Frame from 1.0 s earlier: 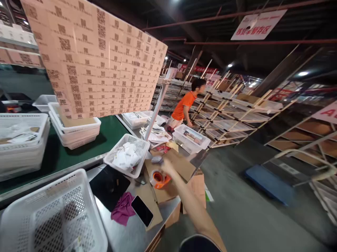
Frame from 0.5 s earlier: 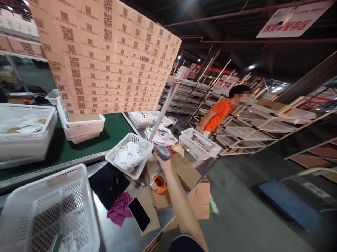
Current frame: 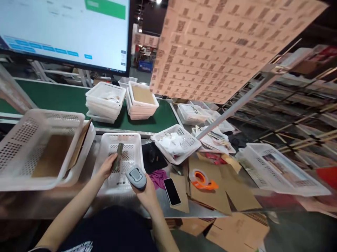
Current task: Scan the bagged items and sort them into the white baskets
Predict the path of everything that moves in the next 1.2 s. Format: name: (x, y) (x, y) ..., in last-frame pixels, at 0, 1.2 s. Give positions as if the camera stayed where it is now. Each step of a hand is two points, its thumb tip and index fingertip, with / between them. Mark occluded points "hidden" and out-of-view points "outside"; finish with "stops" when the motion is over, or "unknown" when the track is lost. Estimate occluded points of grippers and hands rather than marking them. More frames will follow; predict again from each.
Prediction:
gray handheld barcode scanner: (136, 177) (119, 176)
right hand: (133, 185)/(136, 177) (124, 186)/(123, 177)

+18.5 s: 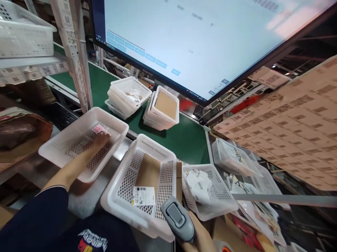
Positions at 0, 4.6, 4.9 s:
gray handheld barcode scanner: (177, 219) (162, 209) (149, 195)
pink bagged item: (100, 130) (156, 238) (156, 238)
white printed label: hidden (114, 141) (139, 154)
left hand: (112, 134)/(109, 137) (111, 145)/(109, 145) (136, 162)/(132, 161)
right hand: (181, 235)/(173, 206) (171, 232)/(167, 193) (157, 215)/(155, 181)

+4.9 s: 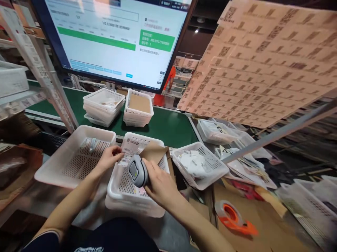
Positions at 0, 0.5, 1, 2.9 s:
gray handheld barcode scanner: (138, 172) (168, 192) (149, 170) hidden
white printed label: (129, 150) (134, 180) stops
slim pale blue bagged item: (92, 145) (92, 143) (114, 142) (140, 184)
left hand: (124, 153)/(122, 154) (96, 148)/(93, 148) (112, 146)/(112, 146) (11, 174)/(7, 176)
right hand: (148, 183)/(141, 160) (182, 209)/(166, 179) (156, 182)/(147, 162) unknown

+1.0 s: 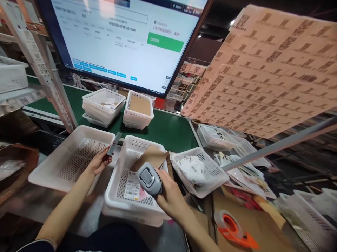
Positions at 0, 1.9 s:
slim pale blue bagged item: (114, 145) (138, 191)
left hand: (111, 150)/(111, 150) (2, 177)/outside

